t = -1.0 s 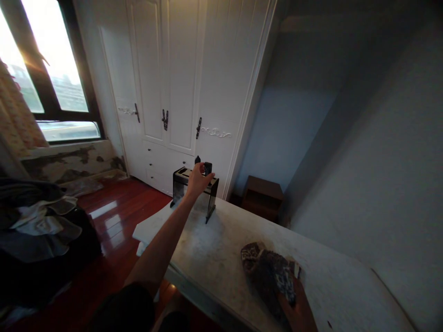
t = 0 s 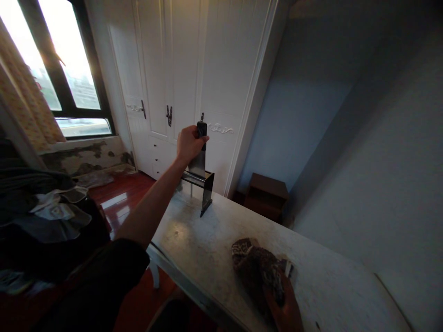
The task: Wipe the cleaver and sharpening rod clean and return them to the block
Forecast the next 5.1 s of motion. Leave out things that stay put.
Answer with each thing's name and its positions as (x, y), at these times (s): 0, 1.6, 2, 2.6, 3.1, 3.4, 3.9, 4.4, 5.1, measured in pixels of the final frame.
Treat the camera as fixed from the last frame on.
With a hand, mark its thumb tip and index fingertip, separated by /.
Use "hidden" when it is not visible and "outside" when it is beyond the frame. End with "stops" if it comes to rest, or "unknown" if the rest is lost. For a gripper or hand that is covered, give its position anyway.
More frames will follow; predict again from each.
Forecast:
steel cleaver with black handle: hidden (286, 264) (285, 255) (296, 253) (289, 236) (281, 228) (286, 232) (278, 237) (280, 242)
gray patterned cloth: (260, 271) (283, 294) (282, 284) (282, 271) (279, 253) (273, 246) (280, 245) (289, 248) (304, 251)
right hand: (268, 285)/(276, 270) (311, 274)/(295, 266) unknown

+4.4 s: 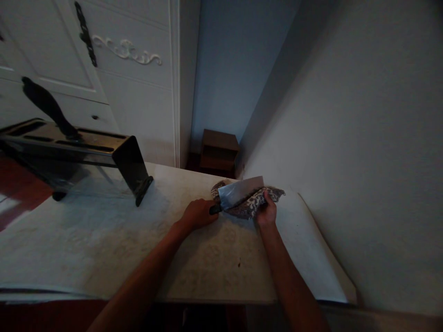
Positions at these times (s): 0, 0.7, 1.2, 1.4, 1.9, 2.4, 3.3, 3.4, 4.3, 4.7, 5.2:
steel cleaver with black handle: (236, 194) (239, 198) (237, 196) (236, 192) (231, 183) (221, 174) (230, 180) stops
gray patterned cloth: (248, 204) (262, 204) (259, 207) (257, 206) (240, 206) (238, 203) (232, 202) stops
left hand: (214, 214)/(213, 212) (215, 214)/(211, 214) (214, 213)/(210, 213) (214, 211)/(211, 212) (215, 206)/(211, 207) (213, 201)/(208, 199) (218, 206)/(215, 200) stops
right hand: (263, 191)/(261, 189) (281, 190)/(274, 183) (277, 191)/(267, 183) (275, 190)/(266, 183) (252, 191)/(244, 188) (252, 190)/(252, 187) (228, 200)/(234, 191) (228, 200)/(233, 192) (228, 200)/(233, 195) stops

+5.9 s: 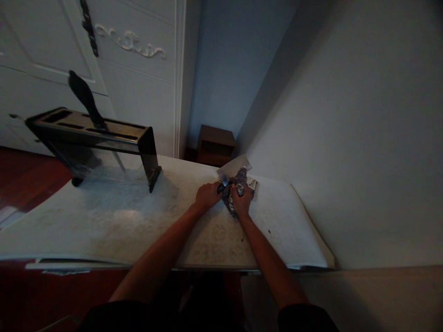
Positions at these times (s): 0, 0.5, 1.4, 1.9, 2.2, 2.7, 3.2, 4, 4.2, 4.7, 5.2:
steel cleaver with black handle: (232, 170) (234, 169) (239, 179) (237, 177) (234, 173) (234, 172) (226, 165) (229, 162) (230, 161) (231, 163) (233, 165)
gray patterned cloth: (236, 189) (233, 189) (241, 190) (248, 192) (242, 191) (238, 194) (238, 192) (238, 189) (236, 192) (232, 195) (234, 197)
right hand: (234, 186)/(237, 185) (231, 190)/(235, 179) (250, 186)/(254, 174) (258, 182)/(259, 176) (252, 181)/(253, 176) (247, 184)/(244, 180) (250, 184)/(243, 182) (241, 188)/(252, 175) (240, 189)/(242, 177) (225, 194)/(226, 179) (228, 193)/(226, 184)

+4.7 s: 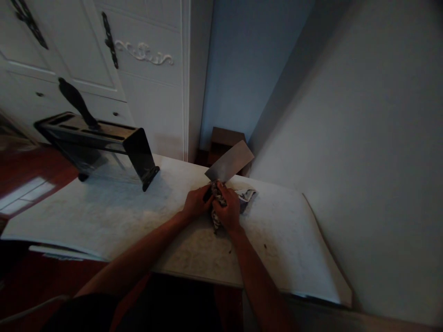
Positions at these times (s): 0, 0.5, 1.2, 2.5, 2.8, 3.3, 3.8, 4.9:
steel cleaver with black handle: (226, 166) (228, 168) (230, 169) (225, 166) (231, 171) (240, 183) (235, 182) (228, 168)
gray patterned cloth: (223, 201) (225, 204) (229, 202) hidden (228, 206) (228, 217) (226, 214) (227, 206)
left hand: (213, 196)/(212, 186) (214, 196)/(213, 186) (220, 190)/(223, 190) (211, 181)/(210, 193) (211, 184)/(209, 198) (215, 195)/(211, 207) (219, 191)/(214, 205) (215, 183)/(211, 193)
right hand: (216, 199)/(218, 183) (219, 198)/(218, 189) (238, 189)/(242, 181) unknown

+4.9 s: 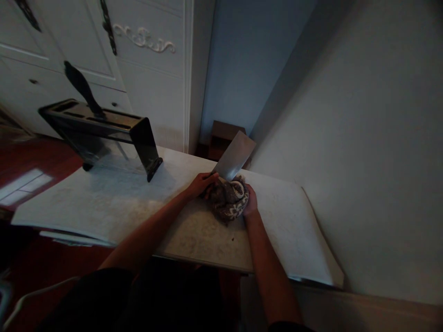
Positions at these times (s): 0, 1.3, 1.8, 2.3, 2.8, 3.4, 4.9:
steel cleaver with black handle: (232, 160) (228, 156) (237, 165) (239, 177) (239, 175) (232, 177) (232, 171)
gray patterned cloth: (229, 197) (225, 196) (227, 193) (231, 195) (235, 197) (251, 197) (241, 195)
left hand: (219, 174)/(215, 184) (218, 172)/(217, 181) (218, 173)/(219, 189) (222, 178)/(218, 196) (221, 177)/(219, 194) (213, 173)/(210, 190) (214, 172)/(214, 187)
right hand: (240, 184)/(234, 183) (232, 183)/(232, 178) (240, 186)/(242, 175) (247, 180)/(244, 172) (256, 183)/(258, 180) (280, 188)/(284, 186) (258, 182)/(254, 179)

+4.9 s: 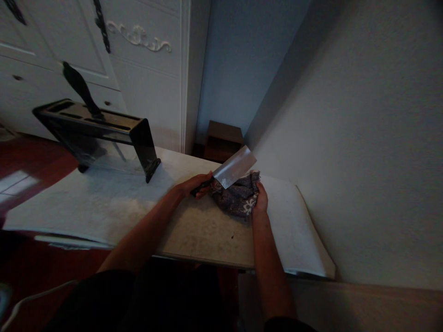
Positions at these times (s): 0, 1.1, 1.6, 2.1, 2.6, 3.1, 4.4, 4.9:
steel cleaver with black handle: (231, 171) (240, 181) (234, 174) (234, 175) (238, 175) (240, 181) (230, 164) (231, 157)
gray patterned cloth: (239, 195) (244, 199) (234, 195) (235, 196) (241, 195) (238, 197) (227, 197) (228, 196)
left hand: (213, 173)/(213, 187) (223, 197)/(225, 187) (220, 193)/(221, 183) (220, 190)/(219, 183) (220, 192)/(223, 181) (223, 197)/(226, 187) (219, 183)/(216, 177) (220, 180)/(216, 173)
right hand: (256, 182)/(252, 179) (271, 184)/(275, 177) (235, 185)/(238, 171) (248, 187)/(244, 177) (262, 184)/(267, 178) (247, 183)/(251, 172) (229, 191)/(222, 187) (242, 182)/(243, 178)

